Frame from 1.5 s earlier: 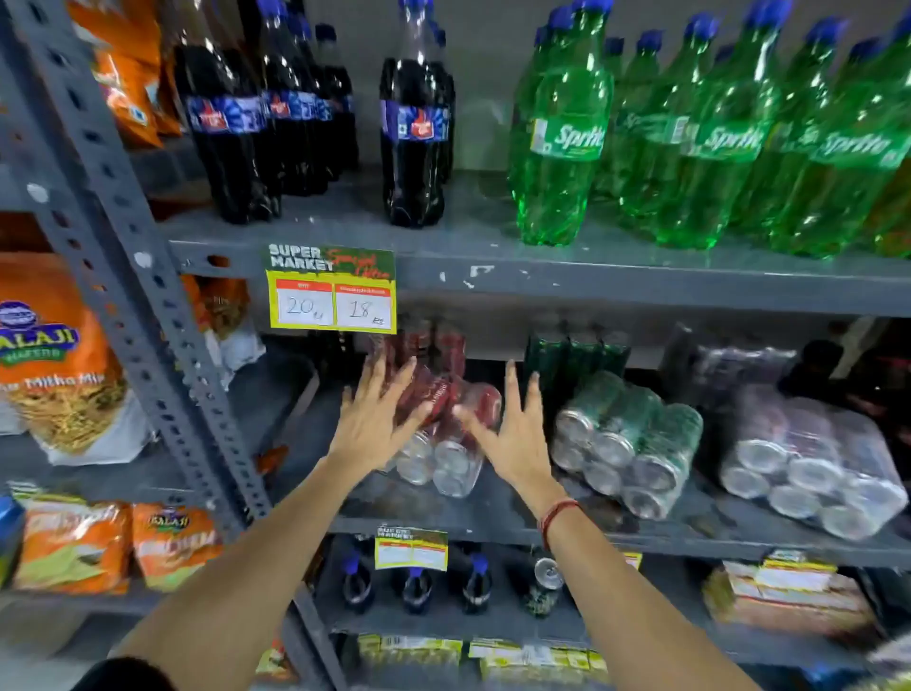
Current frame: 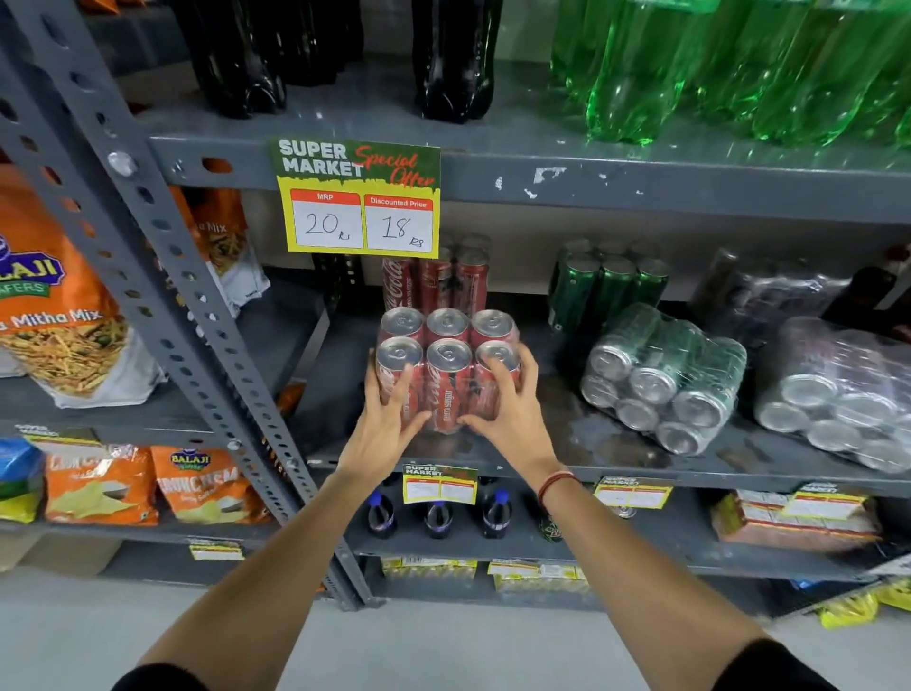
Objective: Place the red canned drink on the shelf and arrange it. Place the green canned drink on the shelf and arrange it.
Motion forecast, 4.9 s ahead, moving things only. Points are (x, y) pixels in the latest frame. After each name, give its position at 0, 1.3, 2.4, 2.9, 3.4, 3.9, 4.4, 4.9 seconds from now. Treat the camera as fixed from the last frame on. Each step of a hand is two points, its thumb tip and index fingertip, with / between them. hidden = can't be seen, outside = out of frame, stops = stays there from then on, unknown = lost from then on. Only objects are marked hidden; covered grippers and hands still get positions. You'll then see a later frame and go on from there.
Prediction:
red Coca-Cola can six-pack: (447, 370) (410, 362) (435, 360) (442, 358) stops
green can six-pack: (663, 379) (663, 379) (663, 379) (663, 379) (651, 377) (658, 377) (648, 355) (661, 356)
left hand: (436, 413)/(404, 353) (391, 320)/(348, 301) (396, 385)/(412, 307) (413, 361)/(427, 303) (703, 367)/(638, 306) (688, 379)/(630, 304) (680, 400)/(609, 320) (642, 369)/(590, 322)
right hand: (459, 423)/(482, 356) (451, 315)/(463, 298) (435, 338)/(486, 314) (572, 325)/(607, 296) (698, 346)/(739, 338) (687, 362)/(712, 339) (659, 385)/(680, 333) (684, 315)/(680, 295)

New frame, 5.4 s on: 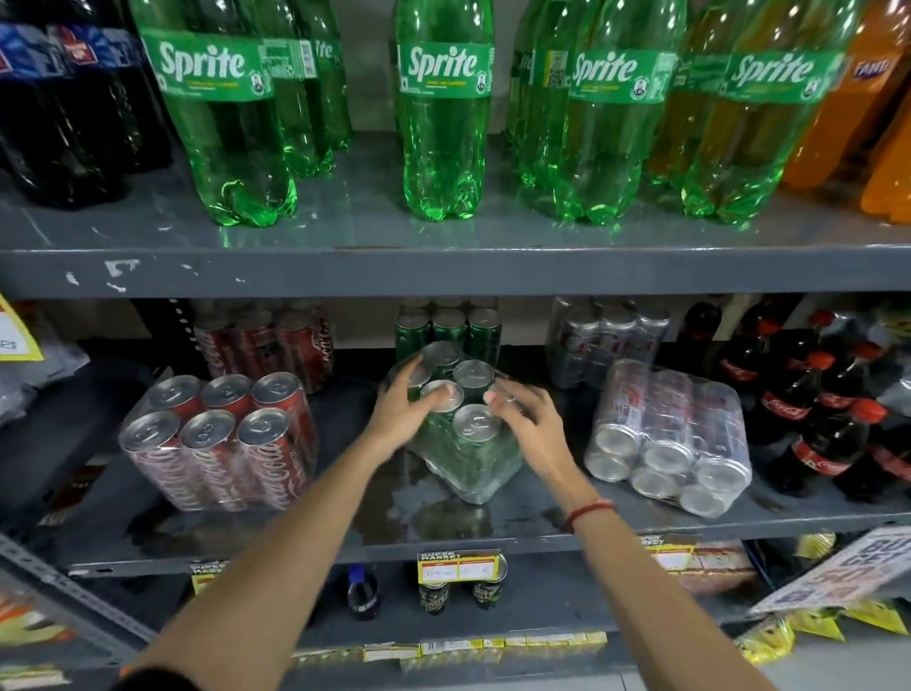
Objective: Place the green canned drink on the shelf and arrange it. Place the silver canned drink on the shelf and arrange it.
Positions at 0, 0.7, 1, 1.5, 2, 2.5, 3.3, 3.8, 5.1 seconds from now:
silver Diet Coke can six-pack: (669, 436) (669, 436) (669, 436) (669, 436) (669, 436) (658, 434) (668, 427) (688, 429) (680, 420)
left hand: (449, 388)/(421, 353) (461, 407)/(403, 374) (485, 435)/(421, 381) (437, 456)/(416, 383) (512, 398)/(483, 324) (701, 442)/(641, 366) (685, 498)/(629, 387) (686, 460)/(621, 387) (728, 440)/(646, 399)
right hand: (481, 398)/(490, 384) (485, 372)/(508, 346) (470, 391)/(490, 354) (459, 411)/(502, 386) (606, 371)/(640, 352) (682, 414)/(722, 377) (668, 456)/(728, 386) (712, 430)/(756, 378) (697, 356)/(694, 340)

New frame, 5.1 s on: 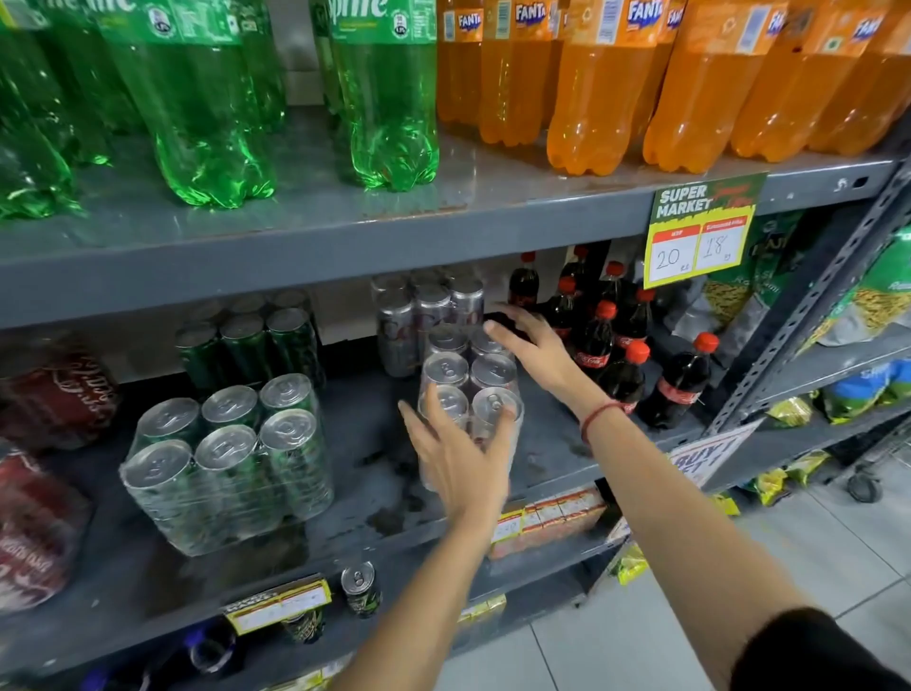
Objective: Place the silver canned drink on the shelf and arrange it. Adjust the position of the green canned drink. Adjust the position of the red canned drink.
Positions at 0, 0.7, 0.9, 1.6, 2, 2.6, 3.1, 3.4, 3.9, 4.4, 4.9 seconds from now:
red Coca-Cola can six-pack: (36, 527) (36, 527) (36, 527) (36, 527) (36, 527) (36, 527) (36, 527) (36, 527) (36, 527) (36, 527) (66, 495)
green can six-pack: (231, 463) (231, 463) (231, 463) (231, 463) (231, 463) (231, 463) (230, 470) (232, 480) (239, 510) stops
silver Diet Coke can six-pack: (471, 398) (463, 392) (464, 395) (478, 430) (476, 431) (491, 425) stops
left hand: (512, 409)/(439, 382) (460, 425)/(409, 340) (457, 429)/(408, 340) (456, 467)/(418, 367) (452, 465)/(418, 369) (360, 434)/(296, 330) (227, 496)/(179, 404) (230, 514)/(183, 409) (230, 548)/(190, 430) (117, 518)/(60, 415) outside
right hand: (485, 328)/(490, 311) (464, 356)/(488, 326) (462, 357)/(485, 330) (481, 396)/(506, 359) (482, 398)/(510, 362) (403, 356)/(459, 307) (211, 456)/(269, 391) (208, 472)/(266, 399) (219, 498)/(280, 416) (172, 454)/(258, 374) outside

